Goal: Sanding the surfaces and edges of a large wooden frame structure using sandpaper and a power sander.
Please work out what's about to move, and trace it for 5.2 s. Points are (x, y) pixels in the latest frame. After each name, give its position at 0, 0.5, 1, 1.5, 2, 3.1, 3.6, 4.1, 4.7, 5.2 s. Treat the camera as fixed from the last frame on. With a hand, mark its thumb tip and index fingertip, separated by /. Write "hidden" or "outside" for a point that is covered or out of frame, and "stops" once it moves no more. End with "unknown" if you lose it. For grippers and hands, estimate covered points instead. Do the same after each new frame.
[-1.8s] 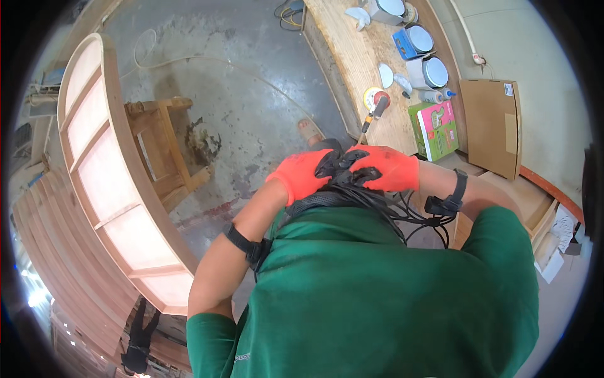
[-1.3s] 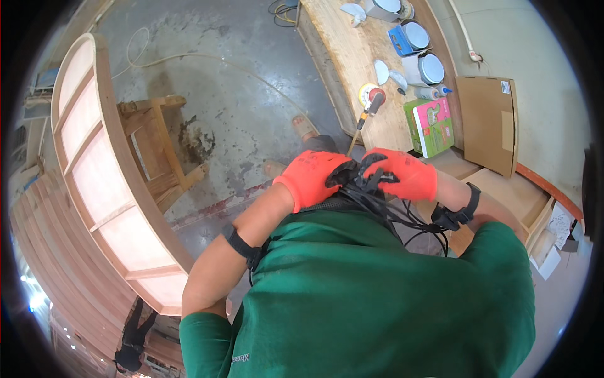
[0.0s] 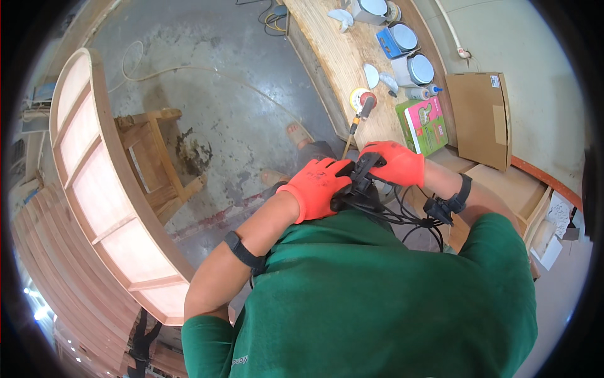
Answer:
black electronic device with cables: (359, 183) (350, 187) (349, 184) (340, 182) hidden (347, 189) (348, 188) (342, 186) stops
left hand: (334, 207)/(344, 183) (324, 207)/(329, 181) (324, 207)/(327, 175) (325, 187)/(328, 163) (313, 185)/(322, 171) (331, 204)/(340, 169) (330, 208)/(343, 190) (317, 202)/(324, 186) (305, 199)/(312, 186) (316, 207)/(324, 192)
right hand: (370, 172)/(362, 163) (383, 186)/(367, 178) (387, 184)/(375, 178) (351, 163)/(341, 155) (324, 164)/(319, 153) (360, 175)/(343, 141) (366, 185)/(348, 157) (360, 188)/(345, 164) (353, 181)/(341, 159) (355, 185)/(344, 159)

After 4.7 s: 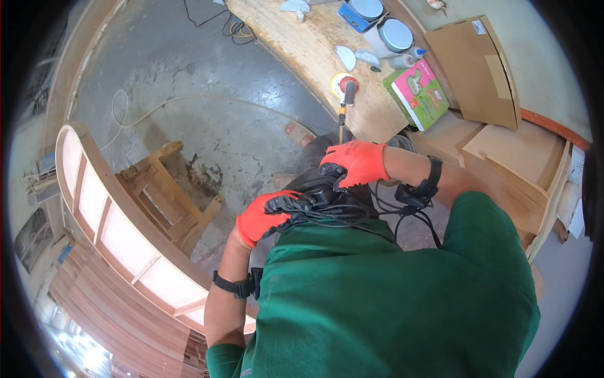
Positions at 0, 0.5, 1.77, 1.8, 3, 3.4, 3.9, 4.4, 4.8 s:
black electronic device with cables: (323, 195) (327, 198) (338, 192) (340, 191) (329, 183) (336, 182) (325, 185) (288, 156) (296, 154)
left hand: (289, 219)/(297, 203) (301, 225)/(309, 206) (322, 220)/(331, 200) (319, 212)/(326, 191) (312, 195)/(309, 167) (318, 207)/(319, 182) (303, 197)/(302, 155) (294, 190)/(284, 142) (313, 189)/(268, 143)
right hand: (340, 185)/(324, 164) (343, 189)/(328, 163) (349, 174)/(341, 161) (349, 175)/(341, 163) (347, 180)/(331, 173) (347, 175)/(335, 168) (343, 161)/(327, 150) (291, 107)/(286, 112) (307, 92)/(296, 99)

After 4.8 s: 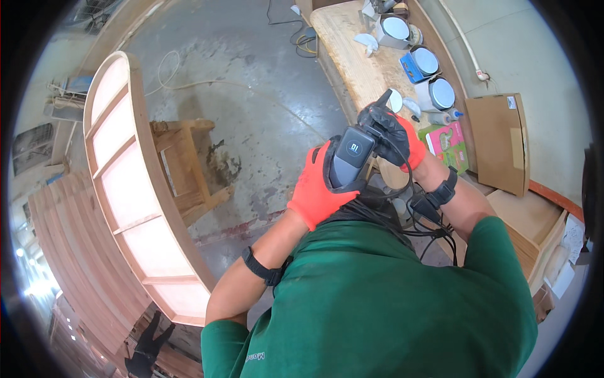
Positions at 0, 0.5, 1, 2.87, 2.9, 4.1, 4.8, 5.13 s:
black electronic device with cables: (350, 157) (352, 157) (349, 157) (367, 187) (365, 187) (364, 202) (368, 198) (361, 208)
left hand: (354, 192)/(331, 139) (357, 193)/(331, 138) (351, 190)/(328, 137) (341, 190)/(342, 179) (341, 190)/(342, 179) (348, 186)/(353, 175) (347, 201)/(355, 187) (343, 194)/(351, 181)
right hand: (376, 111)/(365, 113) (372, 110)/(360, 113) (374, 118)/(356, 110) (387, 207)/(377, 164) (385, 207)/(375, 165) (384, 222)/(369, 189) (385, 219)/(376, 181) (382, 228)/(370, 187)

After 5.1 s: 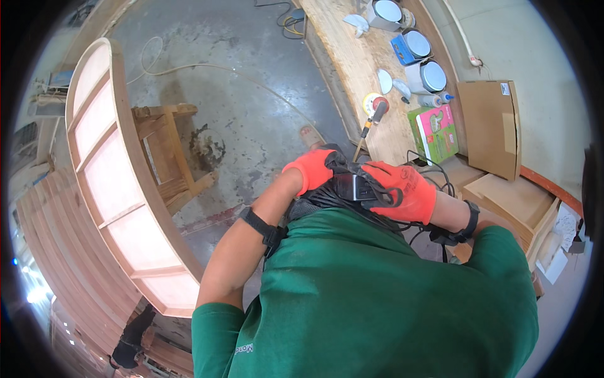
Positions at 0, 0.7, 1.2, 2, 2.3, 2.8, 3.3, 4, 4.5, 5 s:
left hand: (333, 174)/(340, 161) (338, 167)/(342, 159) (339, 174)/(341, 165) (337, 178)/(341, 157) (336, 179)/(348, 160) (338, 195)/(357, 181) (346, 181)/(348, 170) (328, 178)/(336, 161) (321, 181)/(332, 159) (328, 177)/(342, 166)
right hand: (376, 208)/(363, 165) (369, 192)/(354, 160) (376, 183)/(366, 169) (378, 186)/(372, 177) (366, 179)/(364, 175) (370, 172)/(368, 169) (368, 174)/(366, 169) (370, 177)/(367, 164) (371, 186)/(364, 169) (384, 180)/(377, 177)

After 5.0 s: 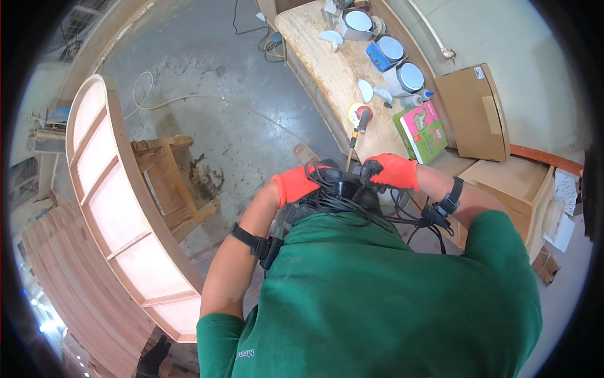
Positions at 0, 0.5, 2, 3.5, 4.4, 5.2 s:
left hand: (319, 187)/(332, 176) (323, 177)/(334, 170) (307, 183)/(312, 163) (266, 298)/(270, 288) (263, 275)/(268, 265) (326, 265)/(329, 259)
right hand: (373, 183)/(366, 182) (355, 181)/(345, 167) (393, 196)/(388, 186) (355, 173)/(346, 178) (322, 150)/(320, 152) (327, 136)/(322, 142)

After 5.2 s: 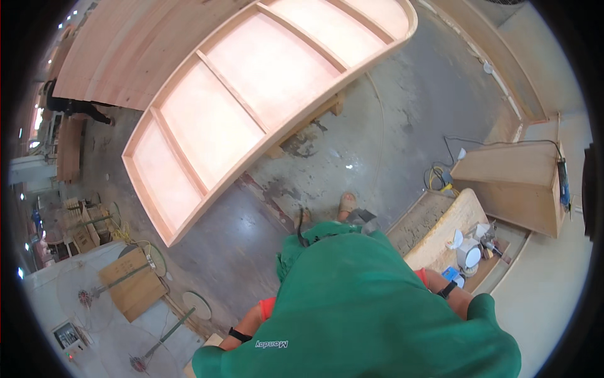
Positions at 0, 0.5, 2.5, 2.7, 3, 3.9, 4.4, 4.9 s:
pale blue folded sandpaper disc: hidden hidden (409, 269) (405, 284) (412, 265) (383, 86) (381, 86) (398, 85)
left hand: (284, 306)/(286, 303) (267, 243)/(267, 238) (322, 151)/(317, 152) (358, 167)/(354, 162) (382, 188)/(381, 182) (366, 82)/(373, 90) (369, 86)/(372, 91) (356, 74)/(357, 57)
right hand: (400, 291)/(392, 283) (411, 224)/(410, 216) (406, 270)/(411, 272) (403, 278)/(408, 278) (413, 268)/(415, 266) (414, 105)/(409, 79) (383, 85)/(371, 78) (394, 89)/(389, 85)

